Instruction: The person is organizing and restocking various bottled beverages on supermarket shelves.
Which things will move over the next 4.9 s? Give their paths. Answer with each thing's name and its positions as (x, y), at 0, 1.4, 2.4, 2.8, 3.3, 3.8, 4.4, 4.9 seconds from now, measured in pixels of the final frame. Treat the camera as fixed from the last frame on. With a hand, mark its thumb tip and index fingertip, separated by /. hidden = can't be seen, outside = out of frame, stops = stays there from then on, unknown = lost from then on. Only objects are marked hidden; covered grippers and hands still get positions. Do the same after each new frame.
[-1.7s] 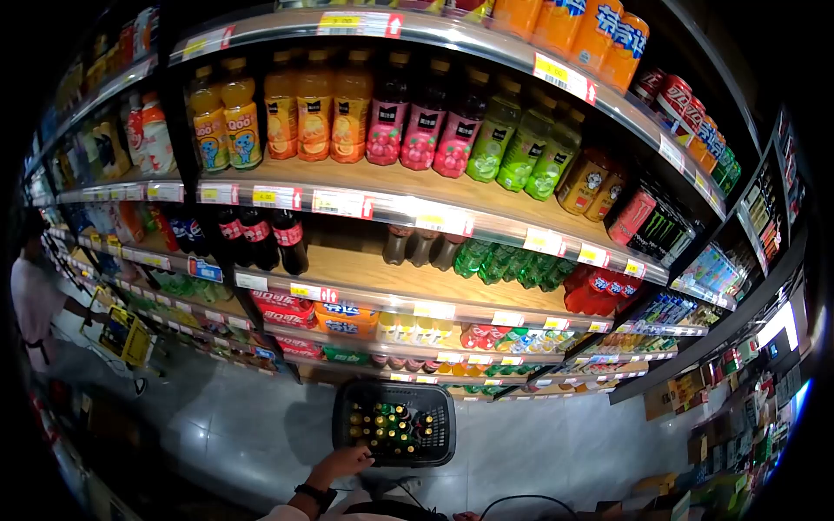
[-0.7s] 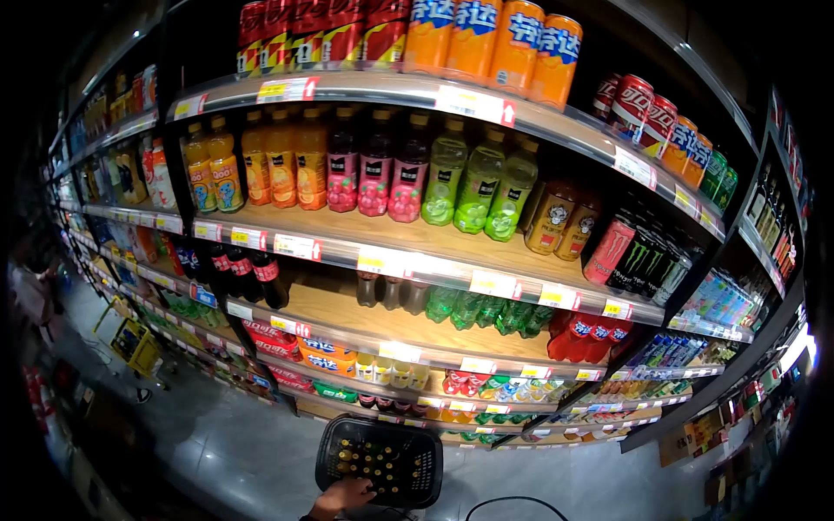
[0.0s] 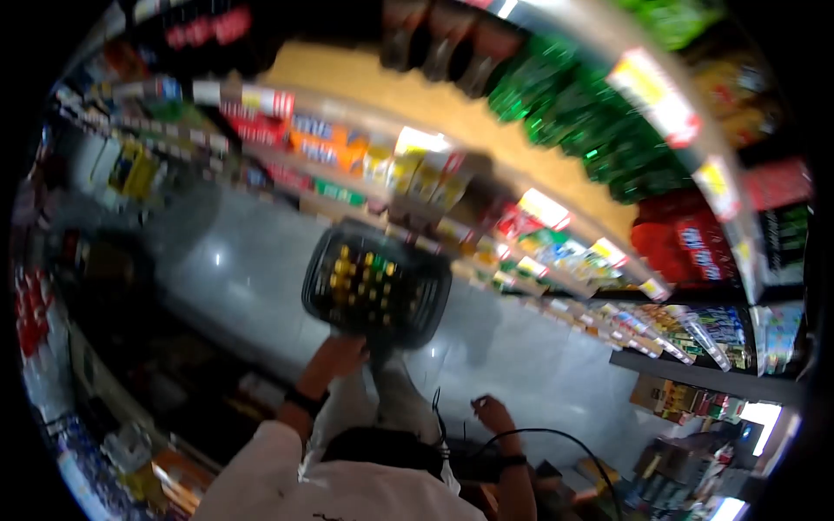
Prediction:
amber energy drink bottle with gold label: hidden hidden (367, 305) (345, 296) (330, 304) (316, 307) (332, 337) (324, 335)
amber energy drink bottle with gold label: hidden (360, 259) (360, 259) (360, 259) (359, 259) (365, 260) (380, 329) (376, 339)
left hand: (367, 352)/(360, 343) (348, 346)/(345, 345) (343, 324)/(341, 324) (349, 312)/(342, 293) (339, 309)/(332, 292) (328, 310)/(319, 295) (338, 345)/(340, 322) (320, 352)/(342, 299)
right hand: (472, 398)/(477, 402) (363, 321)/(368, 317) (366, 309)/(364, 302) (359, 311)/(358, 300) (353, 263)/(358, 259) (363, 262)/(366, 258) (367, 328)/(378, 324) (377, 343)/(391, 334)

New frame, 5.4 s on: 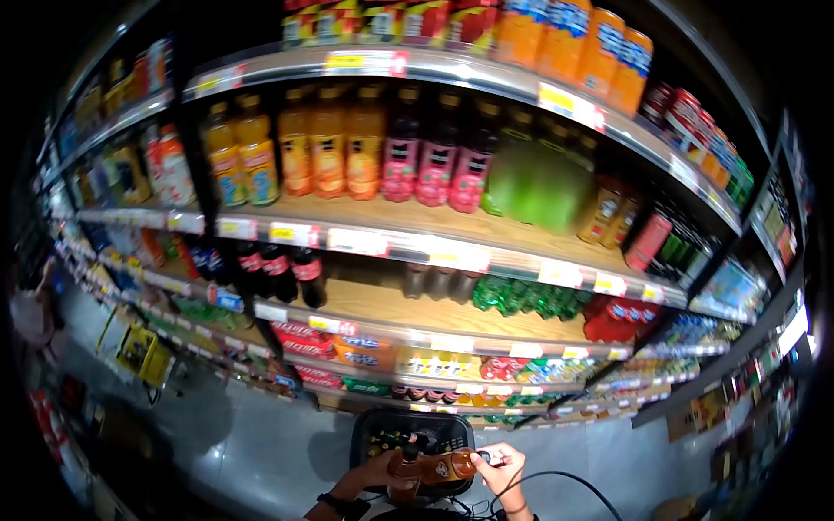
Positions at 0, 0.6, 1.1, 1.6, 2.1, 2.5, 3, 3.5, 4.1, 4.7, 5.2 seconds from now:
amber energy drink bottle with gold label: (405, 474) (447, 439) (503, 402) (566, 345) (599, 216) (603, 217) (606, 221) stops
amber energy drink bottle with gold label: (451, 466) (513, 424) (569, 384) (636, 333) (658, 248) (647, 236) (640, 228) stops
left hand: (412, 486)/(421, 462) (457, 444)/(462, 417) (517, 411)/(519, 380) (587, 357)/(588, 327) (636, 225)/(617, 200) (630, 223)/(607, 196) (623, 215)/(602, 192) (626, 217)/(612, 194) (625, 227)/(604, 193) (624, 234)/(611, 193) (625, 234)/(609, 194)
right hand: (472, 451)/(479, 450) (518, 420)/(556, 386) (570, 383)/(603, 353) (650, 325)/(669, 312) (660, 243)/(685, 236) (650, 225)/(677, 212) (644, 221)/(662, 192) (623, 249)/(651, 230) (624, 250)/(646, 236) (623, 250)/(636, 249) (620, 252)/(628, 256)

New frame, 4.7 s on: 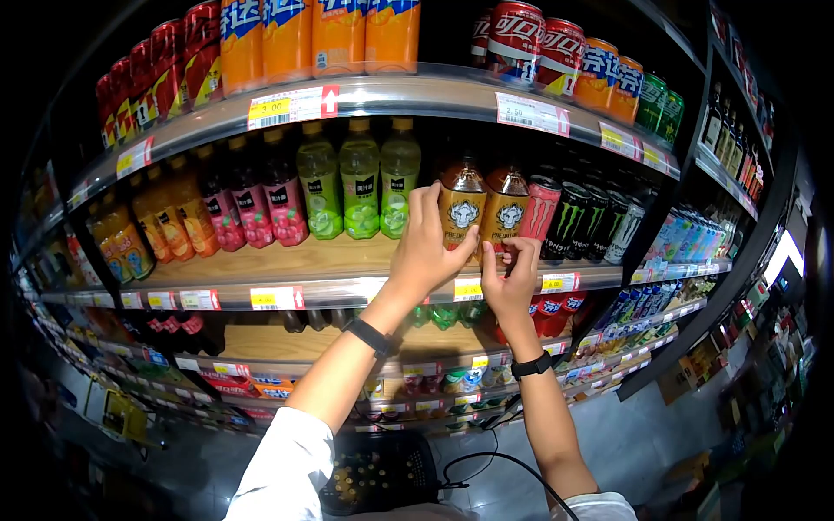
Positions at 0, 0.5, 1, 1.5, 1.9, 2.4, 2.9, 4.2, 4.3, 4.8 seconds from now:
left hand: (473, 224)/(438, 178) (475, 224)/(439, 179) (474, 229)/(436, 181) (463, 292)/(432, 243) (454, 311)/(432, 264) (448, 318)/(432, 273) (445, 321)/(432, 275) (351, 152)/(372, 117) (350, 145)/(367, 119) (363, 128)/(365, 118)
right hand: (488, 242)/(506, 237) (487, 245)/(499, 249) (490, 250)/(499, 253) (478, 296)/(496, 268) stops

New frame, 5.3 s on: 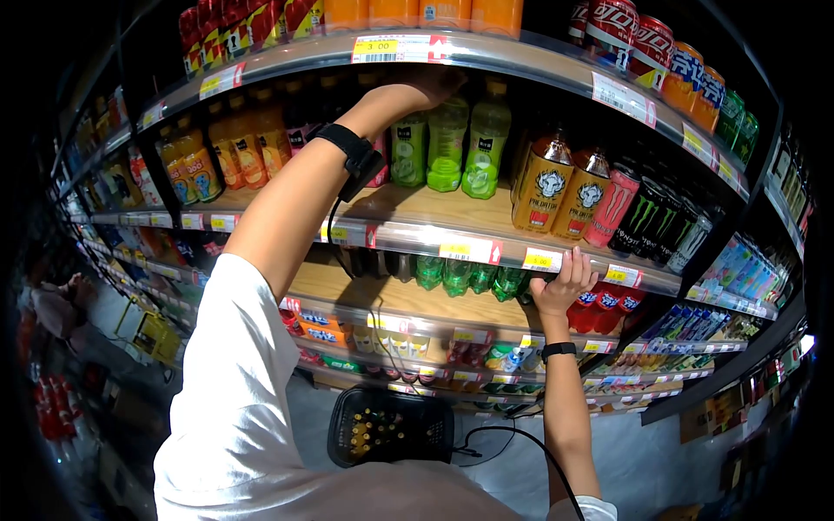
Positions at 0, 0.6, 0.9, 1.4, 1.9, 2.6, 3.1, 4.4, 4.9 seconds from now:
left hand: (467, 75)/(459, 59) (459, 85)/(459, 74) (465, 85)/(456, 72) (463, 84)/(456, 70) (461, 85)/(452, 69) (456, 116)/(445, 74) (312, 375)/(316, 372) (373, 458)/(371, 460) (386, 457)/(379, 445)

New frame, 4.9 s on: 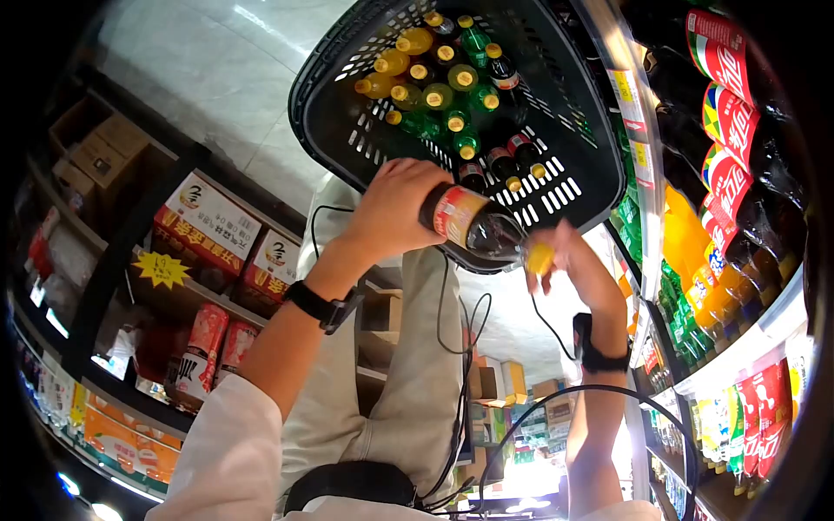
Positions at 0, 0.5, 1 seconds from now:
cola bottle with yellow cap: (477, 224) (409, 137) (374, 317)
cola bottle with yellow cap: (503, 167) (500, 163) (547, 411)
left hand: (440, 229)/(450, 180) (420, 201)/(405, 167) (365, 424)/(336, 321)
right hand: (556, 222)/(530, 261) (498, 171)/(511, 175) (537, 428)/(554, 429)

